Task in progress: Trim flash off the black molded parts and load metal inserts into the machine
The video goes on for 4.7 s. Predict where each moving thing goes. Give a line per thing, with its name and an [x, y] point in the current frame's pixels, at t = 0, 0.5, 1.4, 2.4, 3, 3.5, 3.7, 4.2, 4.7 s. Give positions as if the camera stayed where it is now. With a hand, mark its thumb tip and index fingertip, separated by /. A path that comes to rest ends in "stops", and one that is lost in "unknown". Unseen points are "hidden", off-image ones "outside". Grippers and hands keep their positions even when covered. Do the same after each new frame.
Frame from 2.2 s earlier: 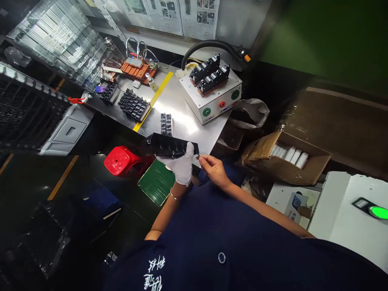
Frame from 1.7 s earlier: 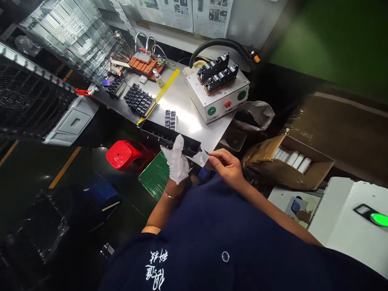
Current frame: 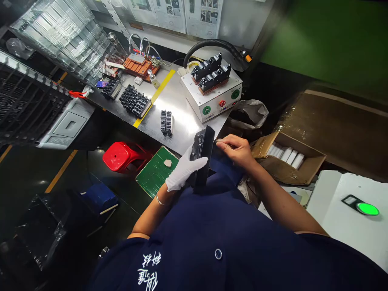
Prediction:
black molded plastic part: [202, 157] [188, 169] [190, 178] [189, 168] [196, 160] [197, 164] [198, 164] [194, 173] [193, 177]
slim metal trimming knife: [222, 143] [235, 147] [234, 143] [210, 144] [227, 158] [228, 160] [228, 161] [236, 161] [230, 164]
left hand: [208, 158]/[204, 145] [186, 164]/[199, 168] [188, 163]/[195, 166] [191, 158]/[200, 157] [198, 168]/[186, 152] [199, 173]/[192, 156] [200, 175]/[193, 157] [196, 177]/[191, 173] [195, 181]/[194, 172]
right hand: [216, 142]/[216, 145] [222, 154]/[221, 155] [220, 156]/[220, 156] [206, 148]/[206, 155] [206, 165]/[220, 168] [207, 171]/[223, 171] [208, 171]/[223, 171] [216, 164]/[220, 171] [213, 167]/[218, 174]

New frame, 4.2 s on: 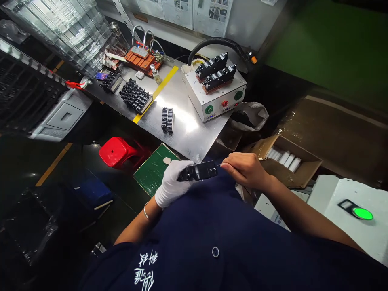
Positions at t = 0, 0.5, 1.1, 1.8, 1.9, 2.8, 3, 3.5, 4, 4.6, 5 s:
black molded plastic part: [198, 172] [197, 176] [199, 176] [194, 175] [194, 175] [191, 173] [189, 158] [179, 155] [186, 160] [187, 160] [183, 159]
slim metal trimming knife: [241, 162] [235, 165] [233, 171] [222, 161] [222, 161] [220, 161] [213, 153] [209, 160] [207, 155] [211, 157] [212, 168]
left hand: [199, 176]/[194, 172] [198, 181]/[198, 172] [198, 178]/[198, 166] [195, 175]/[197, 170] [195, 175]/[197, 170] [194, 175]/[195, 159] [189, 155]/[179, 140] [181, 151]/[186, 147] [186, 155]/[191, 152] [186, 155]/[191, 154] [189, 164]/[189, 158]
right hand: [222, 165]/[224, 171] [218, 167]/[222, 174] [221, 177]/[235, 181] [208, 185]/[218, 174] [208, 187]/[218, 173] [205, 171]/[211, 169] [200, 156]/[210, 160] [207, 147]/[202, 147] [205, 156]/[207, 158] [208, 158]/[209, 159] [214, 167]/[212, 173]

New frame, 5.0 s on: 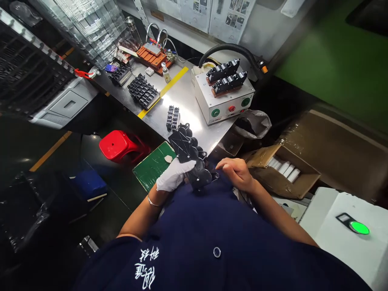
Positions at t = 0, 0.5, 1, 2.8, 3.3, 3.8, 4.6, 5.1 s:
black molded plastic part: [192, 157] [195, 160] [194, 160] hidden [156, 188] [131, 184] [124, 185] [126, 187]
slim metal trimming knife: [219, 169] [221, 173] [220, 169] [171, 180] [164, 176] [154, 171] [155, 171] [151, 175]
right hand: [223, 168]/[218, 173] [216, 187]/[226, 180] [212, 180]/[225, 178] [168, 184]/[174, 183] [163, 179]/[158, 171] [148, 174]/[153, 174] [152, 175]/[159, 175] [148, 179]/[158, 178]

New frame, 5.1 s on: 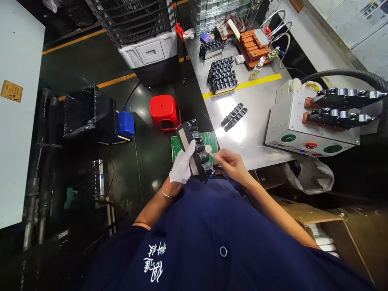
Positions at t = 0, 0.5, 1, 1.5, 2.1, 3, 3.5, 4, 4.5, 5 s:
black molded plastic part: [195, 150] [192, 153] [196, 155] [199, 158] [199, 164] [205, 173] [187, 156] [189, 157] [196, 161] [194, 165]
slim metal trimming knife: [215, 155] [220, 163] [230, 159] [224, 177] [222, 162] [227, 176] [216, 152] [217, 158] [230, 163] [224, 166]
left hand: [196, 141]/[201, 148] [186, 140]/[197, 144] [198, 153]/[202, 152] [203, 157]/[208, 156] [197, 157]/[201, 152] [202, 163]/[208, 162] [184, 155]/[190, 143] [185, 156]/[191, 144] [192, 157]/[197, 148] [190, 159]/[195, 150]
right hand: [215, 157]/[216, 161] [214, 163]/[216, 167] [228, 160]/[229, 164] [211, 185]/[226, 181] [222, 164]/[220, 169] [228, 187]/[242, 189] [219, 154]/[211, 159] [214, 160]/[209, 163] [235, 151]/[227, 149] [225, 169]/[220, 171]

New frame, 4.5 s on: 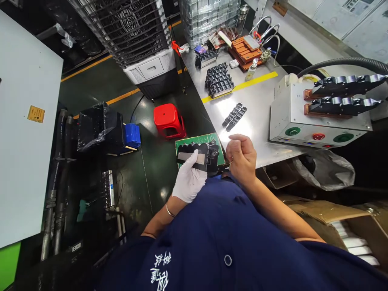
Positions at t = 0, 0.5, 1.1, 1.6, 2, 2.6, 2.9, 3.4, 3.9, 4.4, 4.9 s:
black molded plastic part: [198, 157] [196, 161] [199, 163] [198, 162] [202, 163] [206, 164] [206, 163] [205, 164] [196, 159] [193, 159] [188, 158]
slim metal trimming knife: [230, 154] [224, 159] [224, 163] [225, 160] [239, 157] [232, 161] [226, 158] [228, 163] [226, 166] [225, 165] [225, 168]
left hand: [194, 154]/[198, 144] [192, 155]/[196, 146] [197, 159]/[201, 150] [200, 158]/[204, 149] [201, 163]/[204, 153] [204, 161]/[206, 153] [203, 161]/[208, 154] [202, 160]/[204, 152] [199, 159]/[199, 149] [202, 161]/[196, 150] [204, 165]/[192, 150]
right hand: [232, 141]/[226, 142] [225, 160]/[222, 164] [225, 166]/[220, 172] [225, 163]/[219, 168] [241, 154]/[232, 160] [234, 164]/[227, 168] [232, 155]/[228, 163] [229, 165]/[223, 169] [232, 165]/[227, 174] [227, 166]/[232, 180] [227, 168]/[242, 181]

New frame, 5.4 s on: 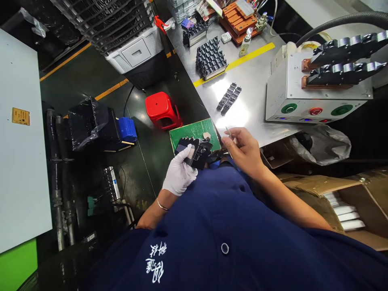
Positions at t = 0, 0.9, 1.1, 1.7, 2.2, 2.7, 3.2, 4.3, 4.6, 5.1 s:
black molded plastic part: [194, 151] [186, 151] [179, 149] [192, 148] [193, 150] [194, 150] [187, 142] [194, 158] [198, 164] [200, 173]
slim metal trimming knife: [229, 133] [215, 136] [230, 147] [238, 152] [237, 147] [237, 148] [223, 157] [223, 136] [223, 145] [219, 147]
left hand: [189, 149]/[192, 142] [185, 148]/[187, 143] [189, 147]/[191, 147] [198, 149]/[201, 148] [200, 151]/[205, 152] [200, 150]/[205, 149] [186, 138]/[192, 132] [191, 138]/[193, 142] [200, 146]/[201, 151] [208, 154]/[207, 160]
right hand: [222, 138]/[222, 136] [216, 138]/[214, 144] [211, 144]/[215, 154] [219, 167]/[233, 171] [216, 157]/[226, 161] [217, 157]/[229, 162] [221, 163]/[230, 167] [212, 136]/[208, 138] [211, 148]/[207, 149] [209, 145]/[209, 147]

